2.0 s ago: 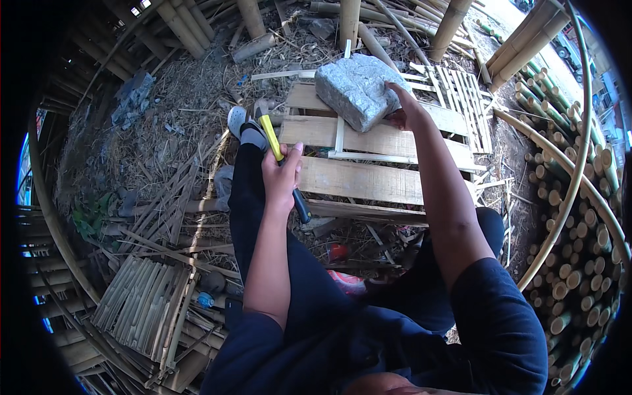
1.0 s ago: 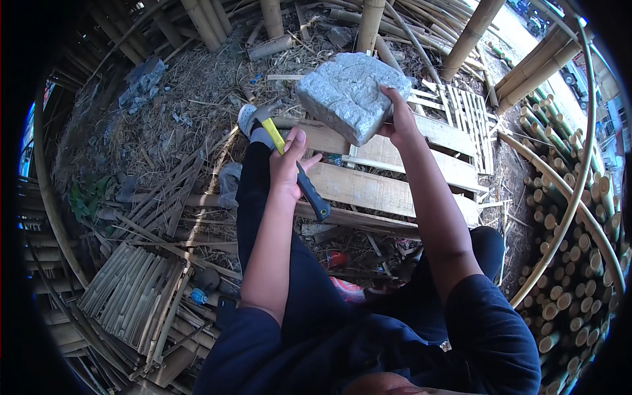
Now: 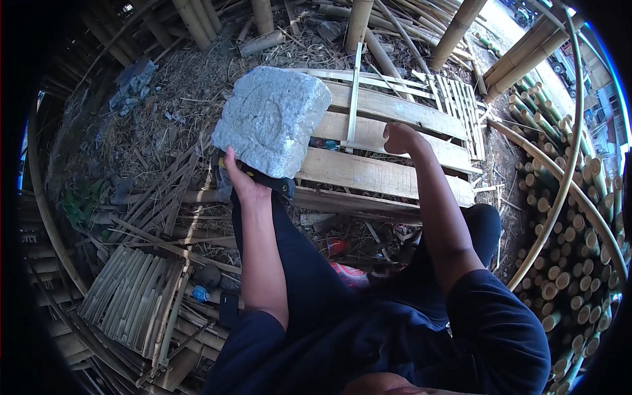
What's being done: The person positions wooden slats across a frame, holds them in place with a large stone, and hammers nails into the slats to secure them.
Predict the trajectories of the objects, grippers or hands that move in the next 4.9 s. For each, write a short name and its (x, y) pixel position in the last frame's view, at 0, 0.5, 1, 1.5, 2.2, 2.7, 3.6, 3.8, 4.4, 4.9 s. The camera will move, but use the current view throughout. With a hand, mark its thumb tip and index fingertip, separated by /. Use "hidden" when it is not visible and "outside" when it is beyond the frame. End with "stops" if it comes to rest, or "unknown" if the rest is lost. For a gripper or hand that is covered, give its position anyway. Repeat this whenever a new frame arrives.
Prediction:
large grey stone block: (271, 120) (263, 118) (256, 120) (255, 121) (256, 123) (295, 124) (461, 106) (456, 106) (443, 114) (444, 116)
yellow and black claw hammer: (252, 174) (275, 190) (271, 189) (268, 189) (270, 191) (289, 194) (410, 112) (407, 108) (400, 109) (373, 99)
long narrow bamboo slat: (405, 155) (444, 91) (374, 147) (359, 172) stops
shorter flat bamboo slat: (354, 97) (354, 97) (354, 97) (354, 97) (361, 81) (448, 142) (465, 171) stops
left hand: (226, 148)/(241, 136) (218, 151)/(232, 135) (212, 154)/(226, 137) (212, 154)/(226, 137) (213, 157)/(227, 140) (240, 149)/(254, 135) (431, 77)/(430, 82) (433, 78)/(427, 83) (428, 85)/(420, 91) (400, 95)/(379, 100)
right hand: (384, 148)/(384, 136) (425, 56)/(433, 52) (415, 142)/(414, 149) (392, 175)/(387, 191) (365, 94)/(360, 97) (442, 180)/(446, 193) (482, 109)/(469, 109) (477, 114)/(467, 112) (460, 122)/(454, 125) (461, 118)/(457, 122)

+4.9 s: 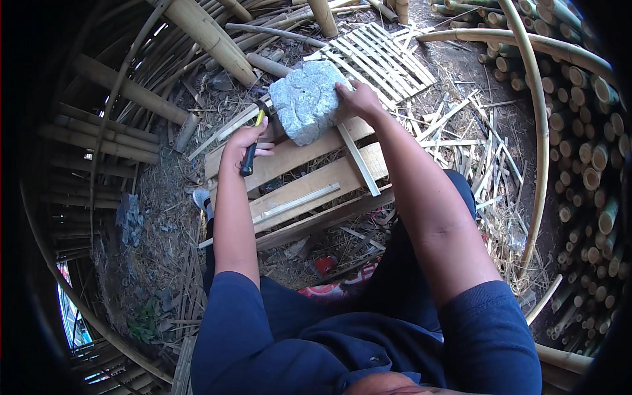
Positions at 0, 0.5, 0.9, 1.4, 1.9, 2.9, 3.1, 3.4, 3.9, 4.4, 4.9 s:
large grey stone block: (309, 101) (302, 112) (302, 112) (302, 112) (308, 103) (310, 102) (310, 98) (312, 99) (296, 111) (292, 117) (297, 119)
yellow and black claw hammer: (254, 136) (262, 163) (356, 99) (361, 141) (362, 158) (354, 156) (356, 155) (359, 148) (351, 144) (343, 167) (345, 176)
left hand: (267, 116)/(266, 128) (268, 125)/(279, 112) (298, 193)/(294, 172) (311, 176)/(289, 150) (326, 133)/(305, 92) (294, 104)/(301, 118) (293, 101)/(298, 111) (298, 98)/(296, 108) (279, 116)/(288, 125) (278, 122)/(291, 131) (283, 122)/(294, 131)
right hand: (336, 82)/(347, 84) (262, 181)/(276, 175) (367, 104)/(381, 115) (366, 179)/(384, 164) (371, 198)/(385, 181) (365, 195)/(373, 182) (363, 194)/(372, 180) (362, 186)/(376, 175) (348, 168)/(367, 167) (359, 170)/(374, 167) (364, 179)/(372, 170)

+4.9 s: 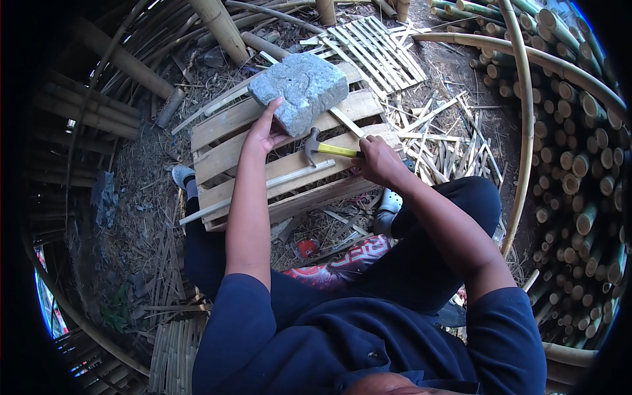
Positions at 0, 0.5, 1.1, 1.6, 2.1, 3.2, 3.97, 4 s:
large grey stone block: (299, 91) (295, 91) (299, 90) (295, 79) (309, 65) (312, 73) (306, 72) (304, 72)
shorter flat bamboo slat: (341, 117) (337, 115) (332, 117) (333, 104) (335, 94) (333, 106) stops
left hand: (278, 97)/(285, 109) (276, 97)/(281, 109) (279, 93)/(282, 104) (275, 84)/(275, 93) (288, 64)/(288, 75) (288, 76)/(287, 83) (283, 77)/(279, 84) (283, 78)/(277, 85)
right hand: (356, 160)/(363, 151) (351, 132)/(357, 134) (339, 135)/(348, 137) (331, 131)/(340, 133) (340, 131)/(345, 134) (341, 147)/(346, 143) (347, 138)/(346, 138) (347, 138)/(346, 139)

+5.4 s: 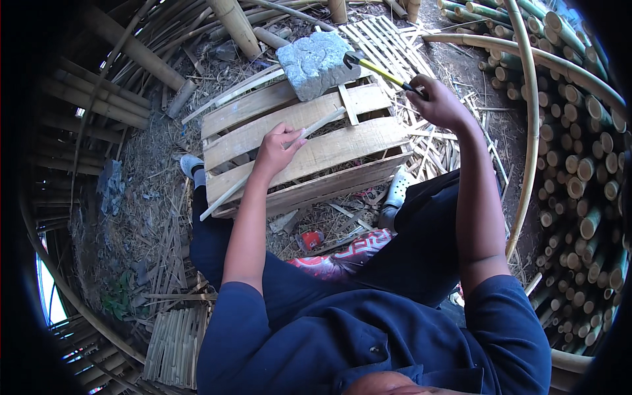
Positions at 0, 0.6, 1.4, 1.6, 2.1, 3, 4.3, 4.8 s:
yellow and black claw hammer: (388, 76) (398, 79) (381, 81) (378, 86) (368, 92) (382, 91) (356, 93) (361, 86)
long narrow bamboo slat: (276, 155) (294, 144) (282, 145) (280, 147) (276, 146) (277, 138) stops
left hand: (303, 141)/(302, 130) (313, 118)/(308, 113) (326, 115)/(297, 101) (324, 119)/(299, 102) (322, 117)/(312, 105) (335, 129)/(333, 124) stops
right hand: (406, 99)/(409, 93) (409, 96)/(416, 91) (395, 111)/(396, 110) (388, 116)/(393, 119) (374, 118)/(385, 131) (389, 121)/(392, 127) (358, 130)/(377, 121) (372, 113)/(387, 123)

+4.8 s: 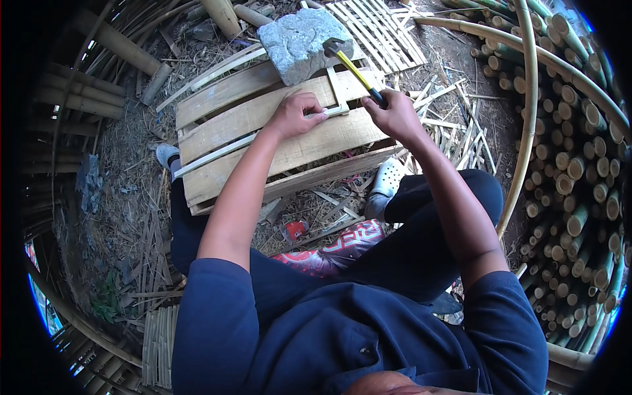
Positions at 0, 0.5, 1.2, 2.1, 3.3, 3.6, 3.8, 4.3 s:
yellow and black claw hammer: (357, 73) (371, 104) (375, 97) (351, 102) (370, 113) (369, 114) (371, 101) (373, 112)
right hand: (363, 100)/(378, 112) (387, 128)/(401, 140) (370, 127)/(365, 115) (355, 133)/(351, 127) (388, 135)/(399, 146) stops

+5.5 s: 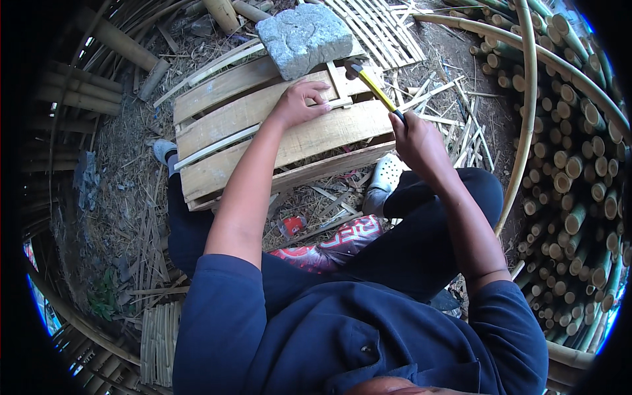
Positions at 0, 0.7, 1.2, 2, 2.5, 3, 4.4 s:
yellow and black claw hammer: (379, 94) (375, 97) (380, 96) (370, 111) (368, 100) (368, 98) (365, 96)
left hand: (327, 108)/(318, 108) (327, 108)/(318, 105) (324, 108)/(322, 99) (318, 96)/(320, 88) (280, 124)/(284, 119) (316, 224)/(319, 221) (293, 218)/(290, 209)
right hand: (395, 116)/(406, 131) (392, 118)/(405, 131) (396, 118)/(403, 122) (373, 144)/(389, 131) (366, 130)/(380, 125) (376, 131)/(374, 127) (369, 132)/(371, 131)

